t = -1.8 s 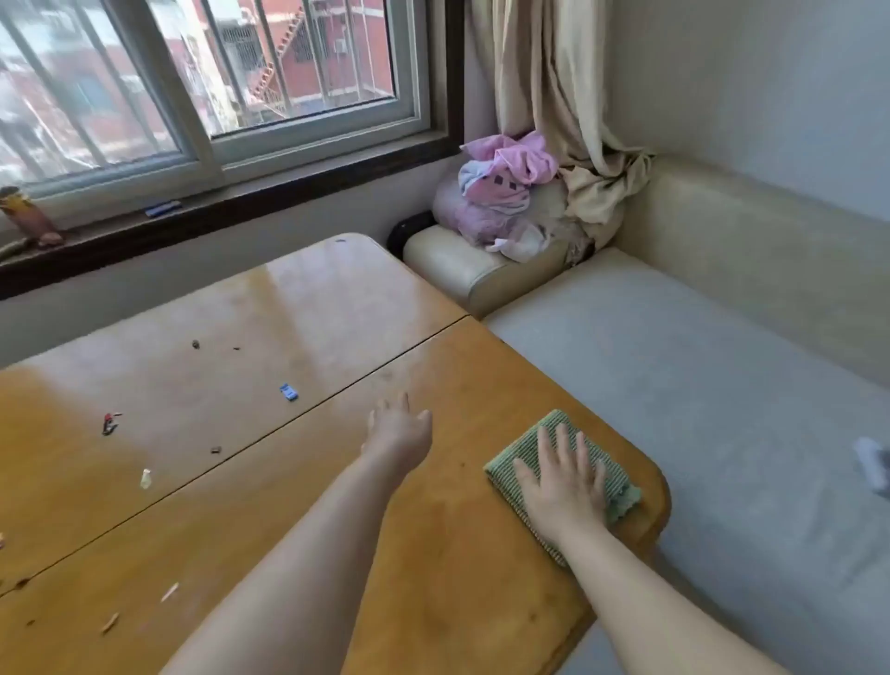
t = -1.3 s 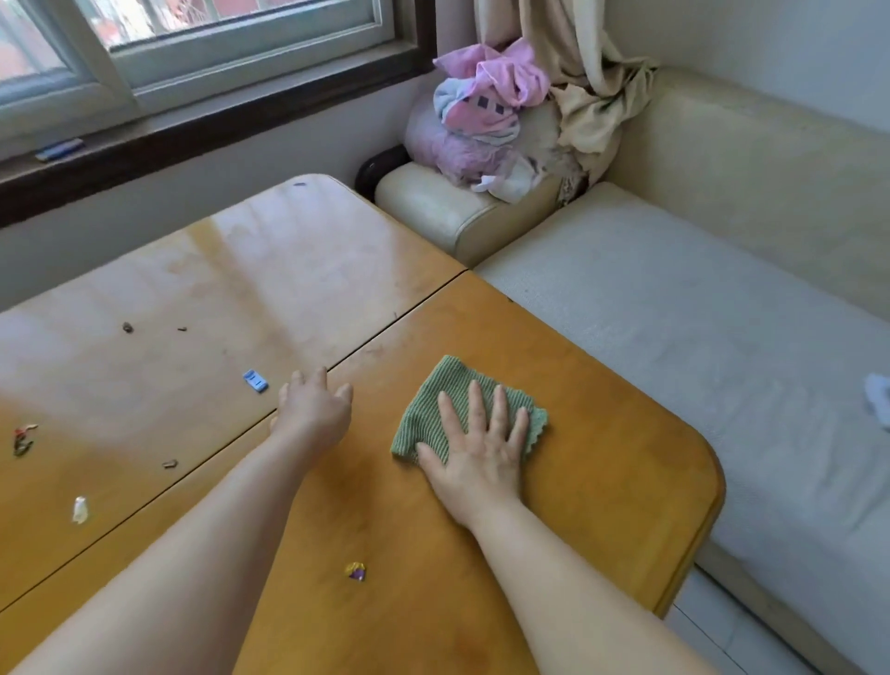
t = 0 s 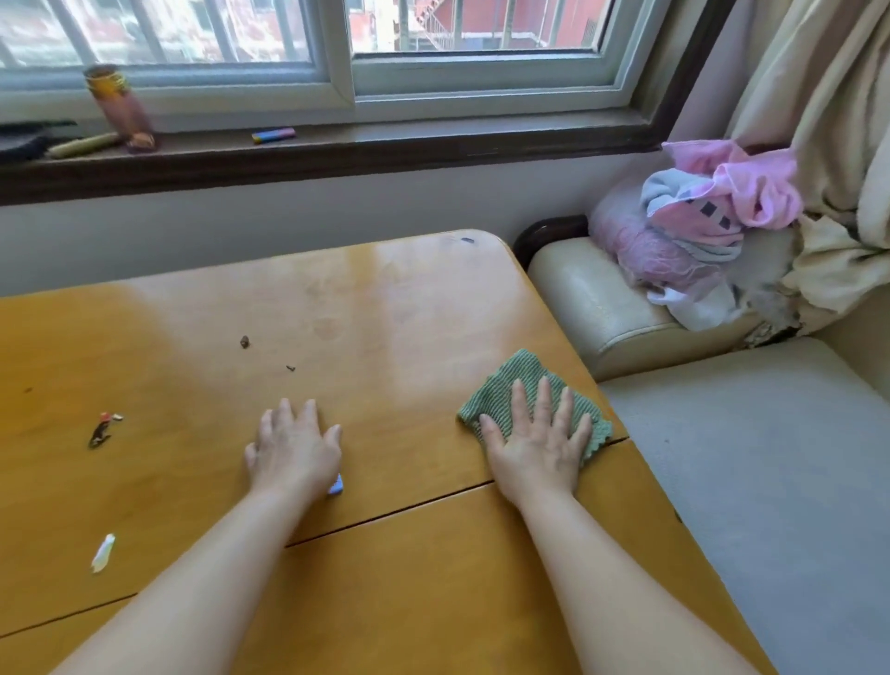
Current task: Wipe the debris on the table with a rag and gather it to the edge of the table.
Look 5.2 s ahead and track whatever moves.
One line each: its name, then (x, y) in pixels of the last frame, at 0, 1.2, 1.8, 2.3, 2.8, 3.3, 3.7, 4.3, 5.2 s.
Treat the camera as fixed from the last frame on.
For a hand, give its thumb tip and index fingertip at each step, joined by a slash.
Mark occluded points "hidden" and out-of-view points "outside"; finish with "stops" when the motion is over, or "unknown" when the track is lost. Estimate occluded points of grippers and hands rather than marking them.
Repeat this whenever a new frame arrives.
green striped rag: (531, 415) (406, 250) (317, 422) (427, 410) (310, 461) (407, 438) (420, 318) (216, 333) (128, 479)
left hand: (332, 420)/(307, 397) (338, 287)/(328, 268) (245, 376)/(254, 362) (215, 512)/(184, 467) (180, 527)/(184, 487) (74, 486)/(70, 456) (44, 375)/(38, 350) (33, 381)/(49, 354) outside/(18, 509)
right hand: (487, 415)/(522, 377) (377, 258)/(389, 233) (273, 493)/(283, 447) (418, 430)/(419, 395) (336, 472)/(338, 448) (356, 441)/(395, 396) (370, 315)/(410, 290) (193, 355)/(176, 324) (177, 511)/(139, 460)

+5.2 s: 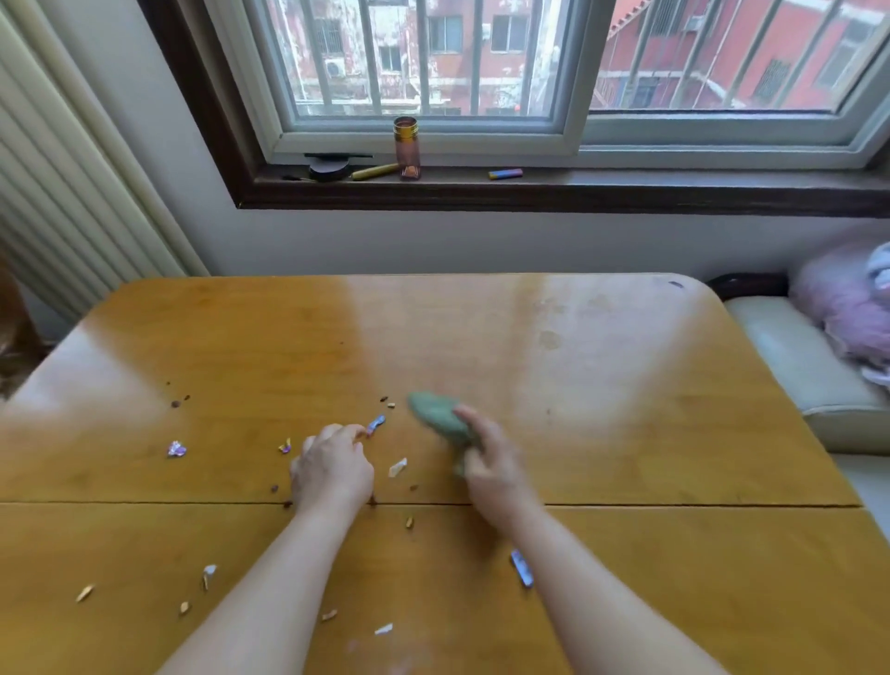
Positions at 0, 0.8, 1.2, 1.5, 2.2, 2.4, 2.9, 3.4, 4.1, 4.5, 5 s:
green striped rag: (445, 420) (602, 557) (476, 665) outside outside outside outside outside outside outside outside
left hand: (350, 437)/(358, 422) (336, 521)/(348, 496) (380, 574)/(392, 541) (366, 607)/(376, 569) outside outside outside outside/(319, 644) (282, 638)/(306, 596) (313, 632)/(333, 590) (316, 672)/(333, 623)
right hand: (473, 453)/(453, 409) (637, 602)/(621, 530) outside/(479, 640) outside outside outside outside outside outside outside outside

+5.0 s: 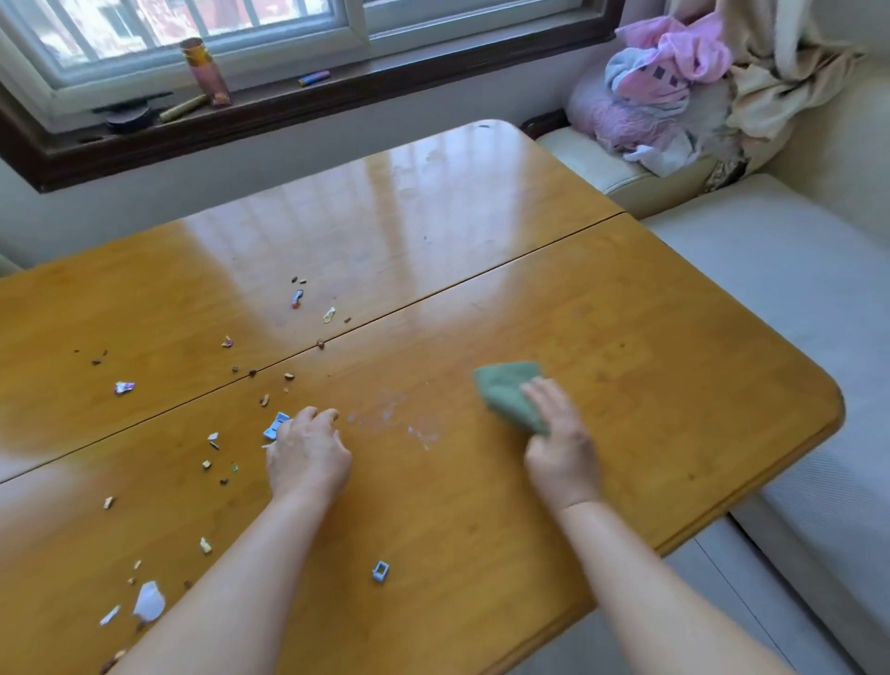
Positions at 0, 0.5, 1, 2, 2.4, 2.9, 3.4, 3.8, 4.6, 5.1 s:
green striped rag: (513, 394) (541, 520) (261, 587) (352, 418) (417, 298) (340, 250) (246, 300) (368, 211) (351, 170) (176, 277)
crumpled yellow and purple wrapper: hidden hidden (284, 516) (213, 543) stops
small blue square wrapper: (380, 571) (380, 571) (249, 627) hidden hidden hidden hidden hidden hidden hidden
left hand: (331, 427)/(330, 407) (349, 453)/(356, 428) (241, 495)/(258, 467) (148, 437)/(150, 415) (196, 370)/(192, 353) (175, 332)/(174, 321) (164, 328)/(161, 318) (165, 310)/(164, 302) (148, 277)/(156, 274) (132, 294)/(140, 283)
right hand: (546, 441)/(525, 388) (554, 584)/(541, 514) (279, 641)/(269, 566) (347, 459)/(347, 409) (412, 325)/(422, 291) (358, 278)/(350, 242) (264, 319)/(242, 294) (374, 234)/(378, 207) (353, 188)/(355, 166) (210, 282)/(168, 274)

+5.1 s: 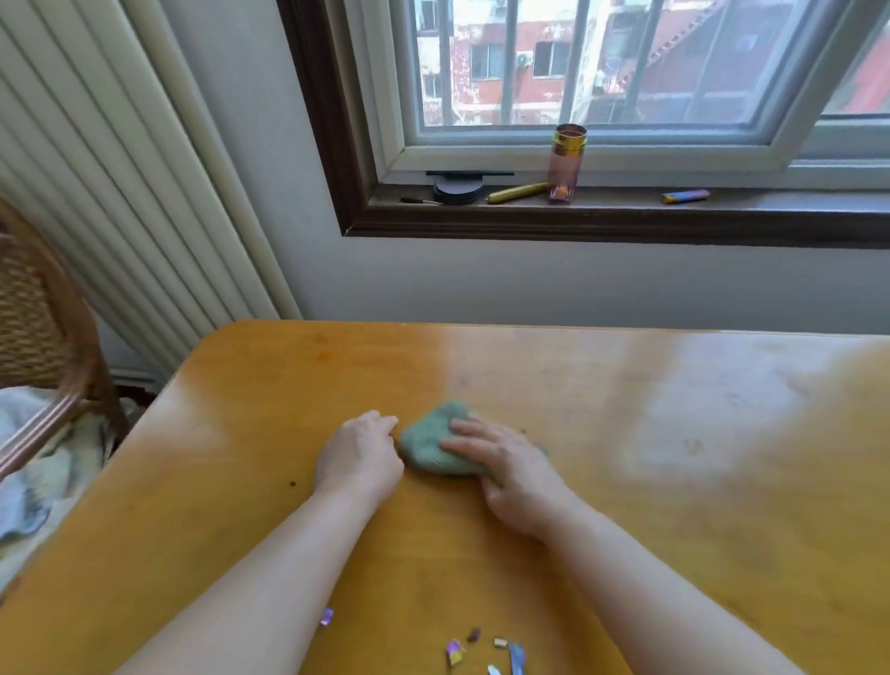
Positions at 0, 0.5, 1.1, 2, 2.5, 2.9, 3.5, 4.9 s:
green striped rag: (445, 440) (573, 549) outside outside outside hidden hidden (519, 415)
left hand: (381, 430)/(392, 407) (284, 601)/(296, 553) outside/(244, 655) outside/(254, 669) outside outside outside (287, 455)/(297, 431)
right hand: (484, 467)/(438, 431) (605, 609)/(572, 531) outside outside outside unknown

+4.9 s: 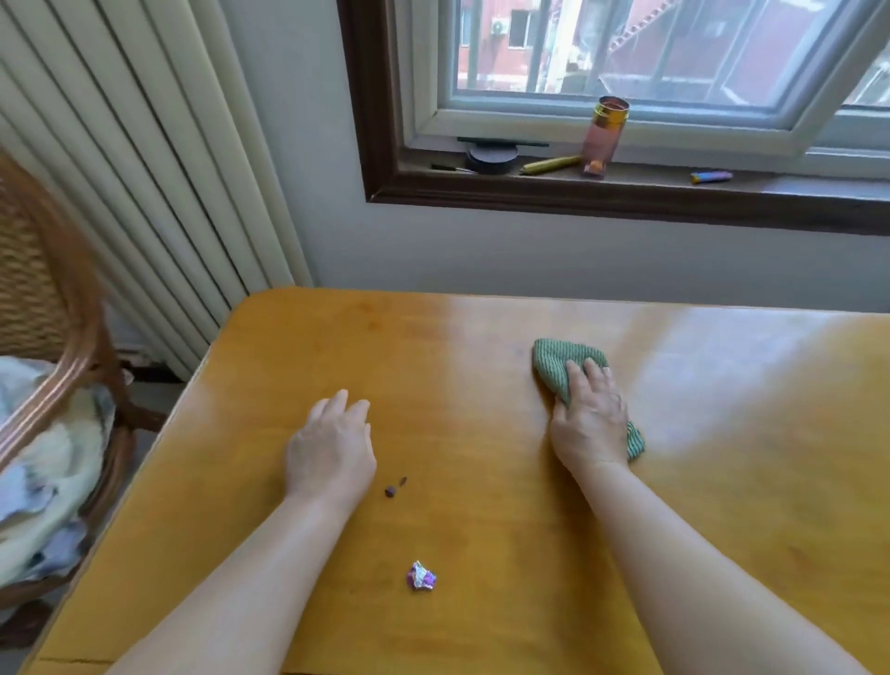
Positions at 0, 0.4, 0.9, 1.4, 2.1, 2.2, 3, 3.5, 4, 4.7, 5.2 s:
green striped rag: (577, 379) (466, 297) (348, 459) (401, 510) (457, 670) outside outside outside hidden outside outside
crumpled purple and white wrapper: (423, 576) (423, 576) (423, 576) (423, 576) (423, 576) outside outside stops
left hand: (358, 419)/(360, 397) (338, 416)/(360, 392) (272, 447)/(287, 425) (264, 553)/(257, 508) (204, 667)/(242, 561) (196, 669)/(235, 566) outside outside outside outside outside
right hand: (563, 400)/(571, 360) (465, 313)/(458, 284) (381, 484)/(320, 459) (435, 549)/(390, 502) outside/(453, 658) outside outside outside unknown

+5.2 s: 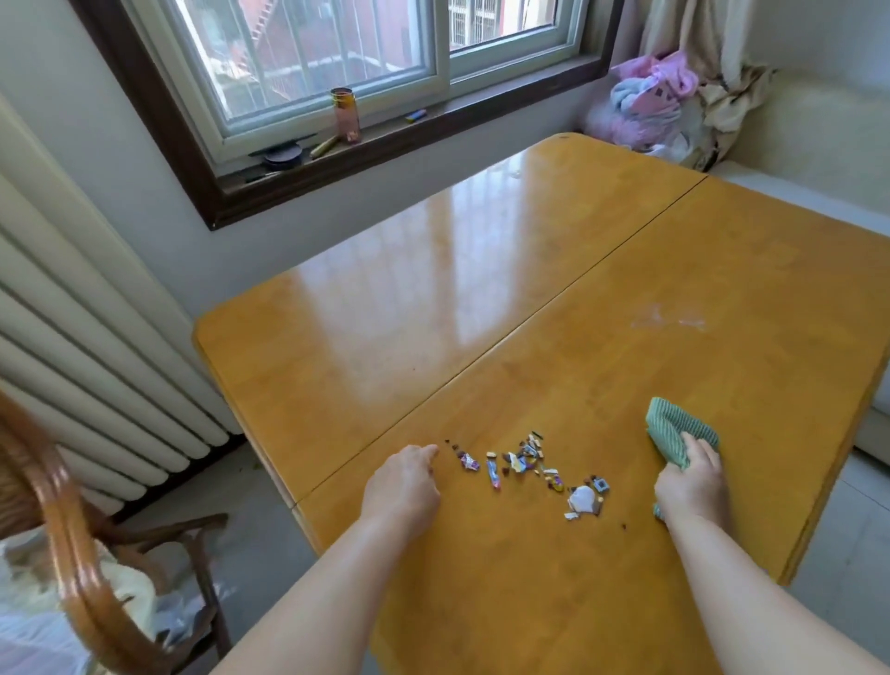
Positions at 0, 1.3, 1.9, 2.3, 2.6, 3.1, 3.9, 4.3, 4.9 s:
green striped rag: (679, 436) (359, 263) (276, 290) (221, 349) (292, 418) (307, 389) (413, 382) (397, 411) (462, 366)
left hand: (424, 460)/(434, 430) (376, 285)/(379, 255) (272, 292)/(287, 258) (215, 357)/(217, 316) (317, 415)/(297, 382) (326, 379)/(298, 351) (305, 366)/(298, 348) (312, 363)/(311, 353) (382, 416)/(378, 404)
right hand: (680, 465)/(685, 434) (366, 251)/(370, 261) (314, 270)/(331, 259) (292, 300)/(301, 284) (323, 361)/(326, 340) (375, 380)/(374, 355) (387, 396)/(407, 362) (363, 455)/(368, 406) (487, 396)/(472, 349)

